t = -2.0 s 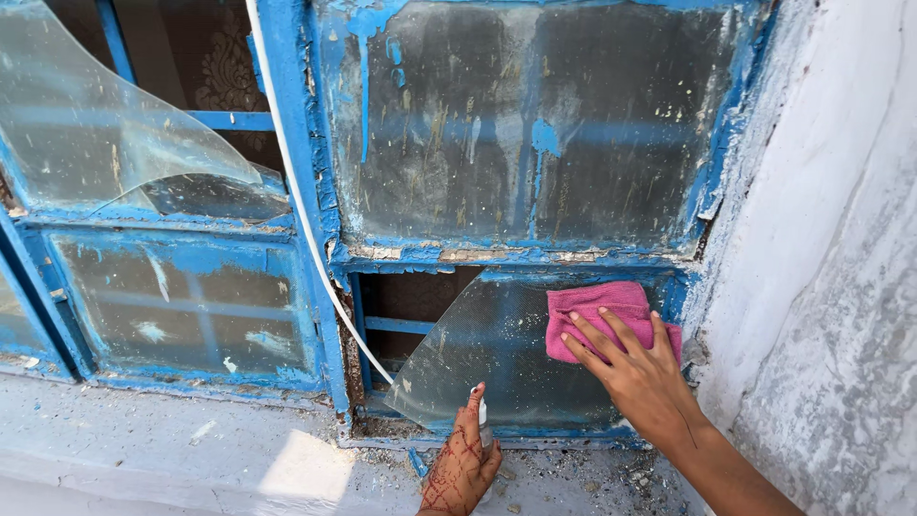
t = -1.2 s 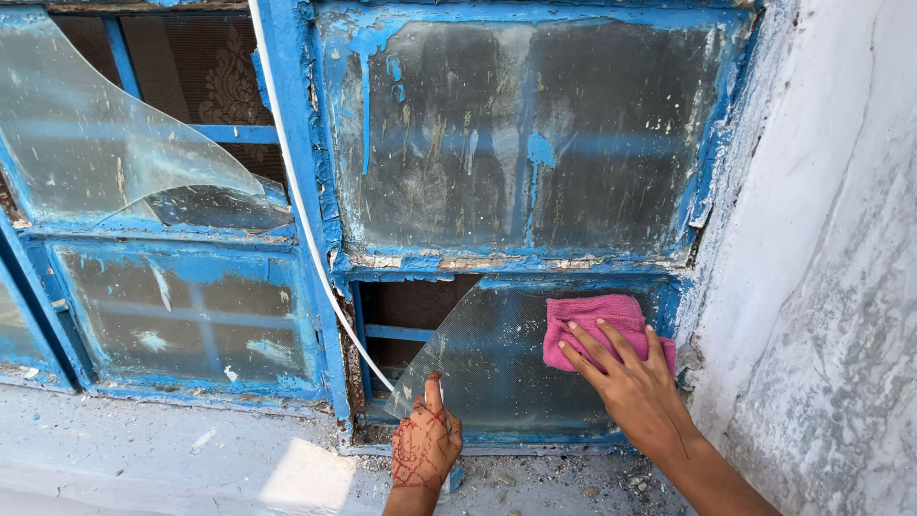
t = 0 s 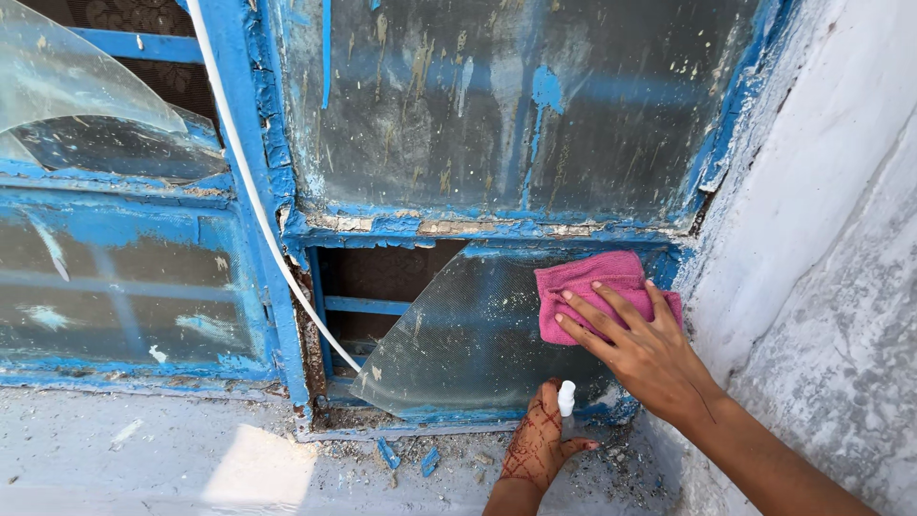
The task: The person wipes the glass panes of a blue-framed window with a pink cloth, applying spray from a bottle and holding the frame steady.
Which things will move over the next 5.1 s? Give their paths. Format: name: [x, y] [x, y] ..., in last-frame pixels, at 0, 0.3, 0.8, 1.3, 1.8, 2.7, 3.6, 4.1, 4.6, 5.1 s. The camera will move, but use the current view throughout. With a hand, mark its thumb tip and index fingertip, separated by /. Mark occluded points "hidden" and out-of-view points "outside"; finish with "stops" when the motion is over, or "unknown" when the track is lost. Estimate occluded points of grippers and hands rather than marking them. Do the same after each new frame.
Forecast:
pink cloth: [602, 298] [574, 301] [503, 339] [495, 315] [526, 284] [556, 380] [549, 346] [541, 347] [544, 331] [556, 321]
small clear spray bottle: [563, 416] [554, 430] [554, 430] [554, 430] [554, 430] [483, 427] [468, 428] stops
left hand: [595, 449]/[561, 382] [542, 448]/[513, 376] [412, 415]/[408, 337] [411, 403]/[407, 335] [472, 404]/[460, 347] [500, 448]/[482, 375] [433, 398]/[451, 339] [430, 397]/[452, 336] [428, 394]/[452, 338] [404, 377]/[451, 336]
right hand: [620, 344]/[555, 308] [568, 343]/[536, 294] [461, 348]/[473, 306] [457, 333]/[459, 294] [532, 331]/[472, 301] [564, 412]/[506, 404] [545, 389]/[500, 356] [561, 376]/[498, 369] [553, 366]/[499, 349] [584, 360]/[523, 344]

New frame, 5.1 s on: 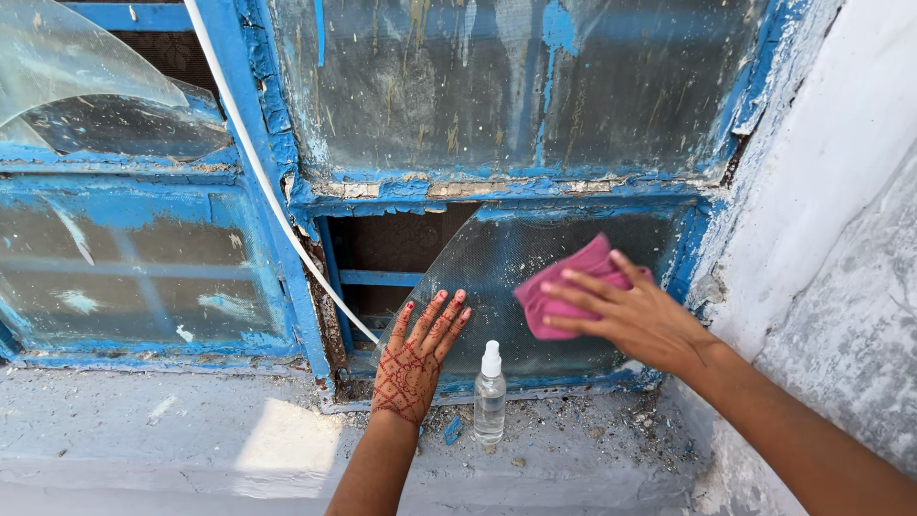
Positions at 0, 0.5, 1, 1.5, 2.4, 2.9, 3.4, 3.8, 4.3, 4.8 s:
pink cloth: [576, 288] [607, 252] [581, 270] outside outside outside outside outside outside outside
left hand: [424, 349]/[469, 307] [419, 349]/[469, 310] [424, 325]/[486, 291] outside outside outside outside outside outside outside
right hand: [606, 327]/[542, 313] [607, 304]/[551, 270] [610, 318]/[548, 307] outside outside outside outside outside outside outside

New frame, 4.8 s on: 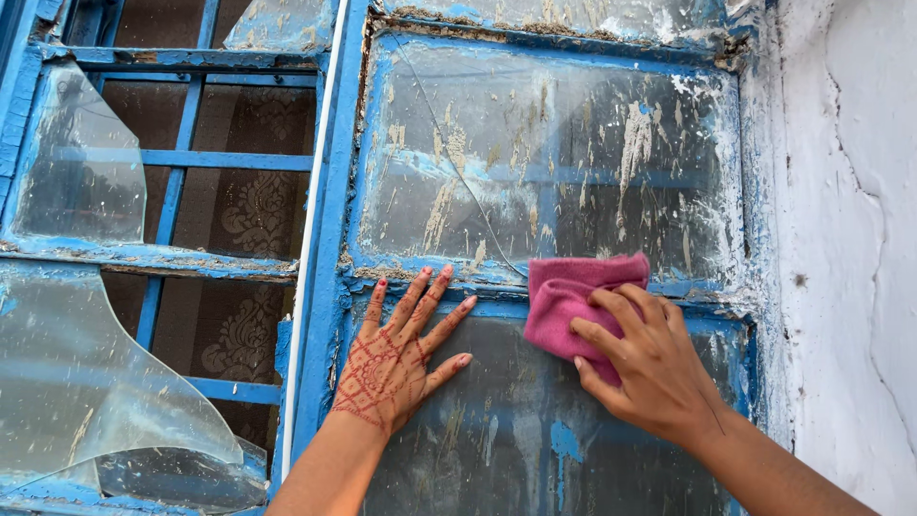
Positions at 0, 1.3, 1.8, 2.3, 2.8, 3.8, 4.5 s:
pink cloth: [583, 307] [508, 369] [503, 348] [563, 410] [538, 464] [538, 467] [481, 389]
left hand: [471, 360]/[477, 295] [491, 403]/[458, 331] [567, 354]/[518, 302] [588, 506]/[610, 431] outside/[576, 487] outside/[576, 476] [529, 453]/[515, 374]
right hand: [581, 367]/[578, 322] [611, 403]/[634, 333] [647, 417]/[672, 335] [644, 415]/[680, 335] [646, 419]/[675, 336] stops

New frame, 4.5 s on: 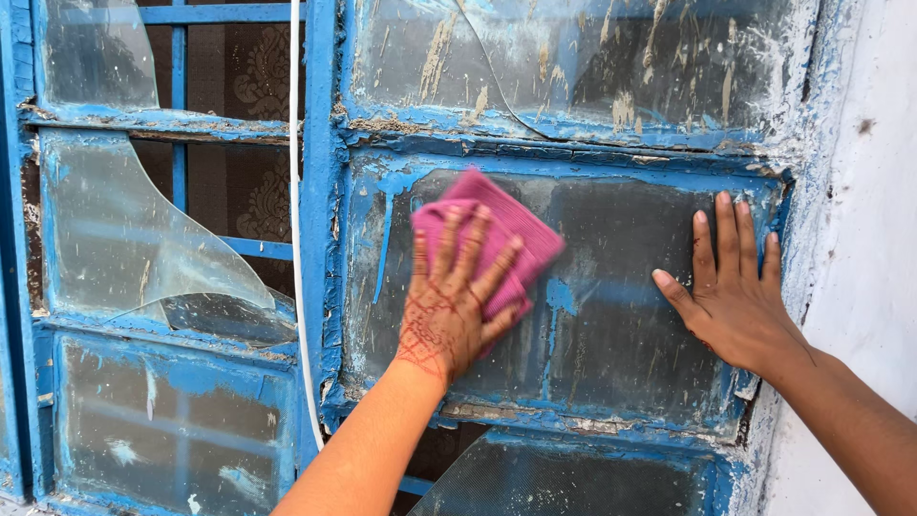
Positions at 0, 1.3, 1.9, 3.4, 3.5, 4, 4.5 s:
pink cloth: [483, 247] [497, 240] [545, 291] [493, 254] [541, 334] [571, 330] [568, 304]
left hand: [528, 307]/[518, 233] [551, 288]/[531, 222] [550, 362]/[580, 296] [517, 322]/[526, 254] [506, 406]/[565, 365] [543, 401]/[601, 358] [537, 381]/[598, 332]

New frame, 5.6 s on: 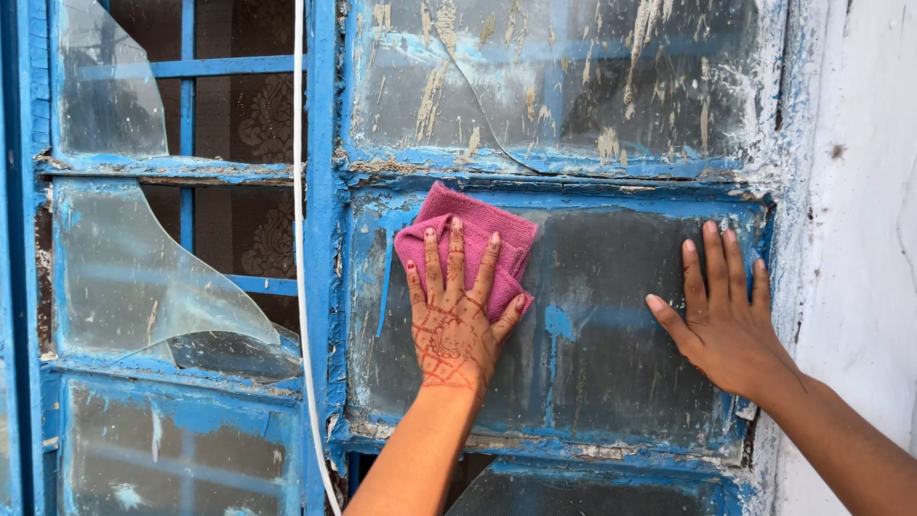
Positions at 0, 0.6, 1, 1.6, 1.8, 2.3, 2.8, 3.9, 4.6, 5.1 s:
pink cloth: [464, 251] [600, 255] [547, 254] [419, 281] [459, 302] [607, 309] [413, 265] [517, 258] [567, 284] [517, 246]
left hand: [529, 298]/[495, 230] [663, 292]/[634, 237] [593, 301]/[578, 245] [470, 319]/[449, 266] [510, 347]/[493, 290] [646, 360]/[650, 296] [456, 315]/[452, 253] [537, 318]/[557, 259] [614, 327]/[630, 274] [559, 292]/[559, 233]

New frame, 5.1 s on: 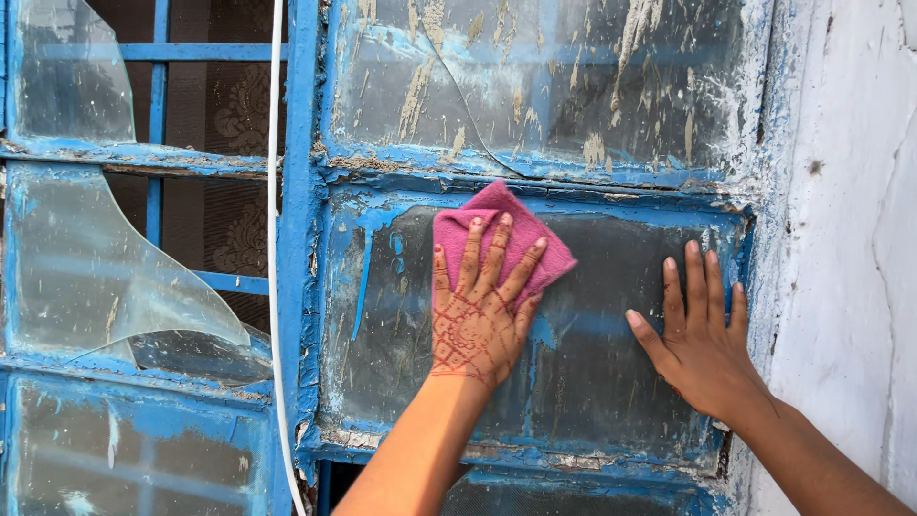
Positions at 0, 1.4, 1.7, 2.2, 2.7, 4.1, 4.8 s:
pink cloth: [499, 248] [440, 274] [381, 273] [576, 289] [389, 239] [374, 229] [582, 281]
left hand: [540, 296]/[542, 236] [472, 329]/[488, 274] [414, 330]/[427, 274] [612, 345]/[648, 302] [429, 294]/[434, 237] [412, 284]/[410, 221] [611, 342]/[626, 284]

